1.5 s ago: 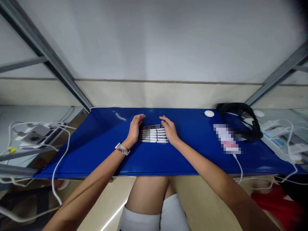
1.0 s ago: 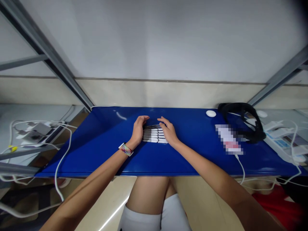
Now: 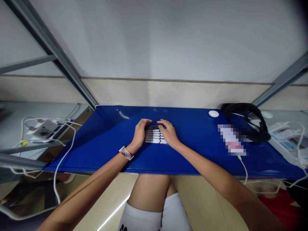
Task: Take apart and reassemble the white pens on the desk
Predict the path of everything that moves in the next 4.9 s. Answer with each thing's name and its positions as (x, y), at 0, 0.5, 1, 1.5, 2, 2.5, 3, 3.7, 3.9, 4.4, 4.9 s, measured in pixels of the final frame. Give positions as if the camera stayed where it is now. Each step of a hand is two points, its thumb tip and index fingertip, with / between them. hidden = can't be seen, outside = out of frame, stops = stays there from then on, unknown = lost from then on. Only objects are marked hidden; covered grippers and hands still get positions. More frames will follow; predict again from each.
white retractable pen with grey grip: (156, 142) (155, 142) (159, 130) (159, 115) (157, 115) (157, 115) (158, 112) (160, 112) (160, 112) (160, 112) (156, 116)
left hand: (146, 120)/(151, 122) (144, 120)/(147, 122) (150, 116)/(154, 120) (152, 116)/(153, 116) (151, 116)/(150, 115) (150, 115)/(149, 117) (147, 113)/(146, 112) (145, 111)/(146, 116) (146, 112)/(146, 114) (146, 113)/(146, 114) (149, 113)/(147, 122)
right hand: (160, 125)/(156, 122) (158, 146)/(151, 145) (161, 132)/(160, 132) (166, 114)/(166, 114) (165, 115)/(165, 114) (165, 115)/(165, 114) (171, 112)/(170, 111) (176, 111)/(175, 110) (176, 111)/(175, 110) (176, 111)/(175, 111) (166, 115)/(165, 114)

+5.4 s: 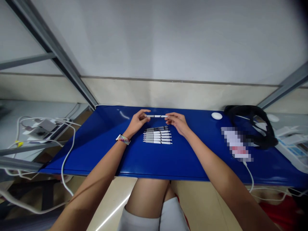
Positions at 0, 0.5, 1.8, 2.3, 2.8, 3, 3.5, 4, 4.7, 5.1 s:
right hand: (167, 117)/(166, 115) (166, 117)/(166, 116) (172, 113)/(169, 110) (171, 113)/(168, 109) (172, 111)/(168, 109) (172, 111)/(169, 109) stops

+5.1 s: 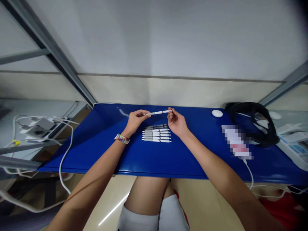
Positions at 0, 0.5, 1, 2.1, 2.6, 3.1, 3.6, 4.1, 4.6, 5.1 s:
white retractable pen with grey grip: (158, 112) (158, 116) (157, 123) stops
white retractable pen with grey grip: (156, 141) (156, 141) (156, 141) (156, 141) (156, 141) (156, 141) (156, 141) (156, 141) (157, 142) (159, 115)
left hand: (152, 116)/(150, 113) (151, 117)/(151, 116) (153, 123)/(153, 125) (152, 118)/(153, 118) (147, 117)/(150, 115) (147, 117)/(150, 117) (146, 117)/(150, 118) (144, 117)/(147, 117) (143, 116)/(145, 117) (153, 115)/(153, 115)
right hand: (172, 109)/(170, 106) (165, 116)/(164, 114) (165, 122)/(163, 122) (167, 119)/(163, 117) (164, 122)/(162, 116) (163, 124)/(160, 118) (162, 124)/(158, 120) (159, 144)/(155, 143) (162, 143)/(160, 144) (160, 117)/(161, 116)

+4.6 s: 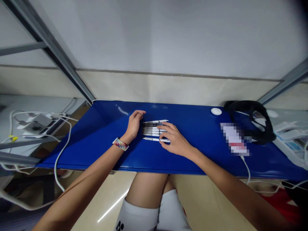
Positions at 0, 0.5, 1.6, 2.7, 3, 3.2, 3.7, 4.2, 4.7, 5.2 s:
white retractable pen with grey grip: (156, 139) (158, 112) (155, 113) (156, 109) (158, 109) (158, 109) (156, 112) stops
left hand: (143, 113)/(145, 114) (153, 112)/(153, 112) (150, 112)/(149, 112) (145, 110)/(145, 108) (144, 108)/(144, 110) (144, 107)/(144, 112) (147, 109)/(146, 116) (150, 114)/(148, 106) (150, 114)/(149, 107) (150, 114)/(150, 113)
right hand: (161, 140)/(160, 141) (160, 114)/(161, 113) (162, 112)/(162, 111) (169, 108)/(169, 108) (172, 109)/(170, 108) (173, 109)/(172, 107) (165, 112)/(164, 110) stops

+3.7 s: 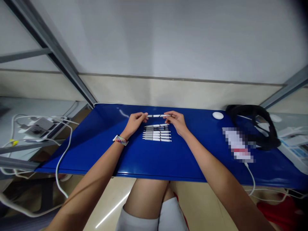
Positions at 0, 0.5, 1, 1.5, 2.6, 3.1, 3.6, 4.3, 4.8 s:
left hand: (148, 113)/(147, 120) (151, 118)/(149, 110) (151, 118)/(150, 110) (151, 118)/(151, 117) (151, 118)/(147, 116) stops
right hand: (166, 116)/(165, 114) (165, 116)/(165, 114) (165, 116)/(165, 114) (165, 116)/(165, 115) (171, 110)/(165, 109) stops

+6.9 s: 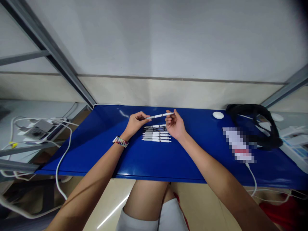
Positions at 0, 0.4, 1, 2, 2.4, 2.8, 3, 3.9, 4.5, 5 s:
white retractable pen with grey grip: (159, 116) (156, 115) (157, 123) stops
white retractable pen with grey grip: (156, 140) (156, 140) (156, 140) (156, 140) (156, 140) (156, 140) (155, 141) (154, 151) (153, 135) (157, 117)
left hand: (152, 120)/(148, 119) (150, 118)/(148, 116) (149, 123)/(150, 124) (146, 125)/(150, 125) (149, 123)/(151, 125) (150, 122)/(150, 124) (150, 122)/(150, 124) (147, 116)/(148, 119) (148, 118)/(149, 125) (149, 117)/(148, 120)
right hand: (172, 108)/(168, 109) (166, 113)/(165, 112) (165, 122)/(162, 123) (167, 122)/(162, 123) (166, 123)/(163, 125) (153, 137)/(154, 137) (152, 143)/(153, 144) (152, 147)/(151, 144) (151, 138)/(147, 136) (164, 116)/(164, 117)

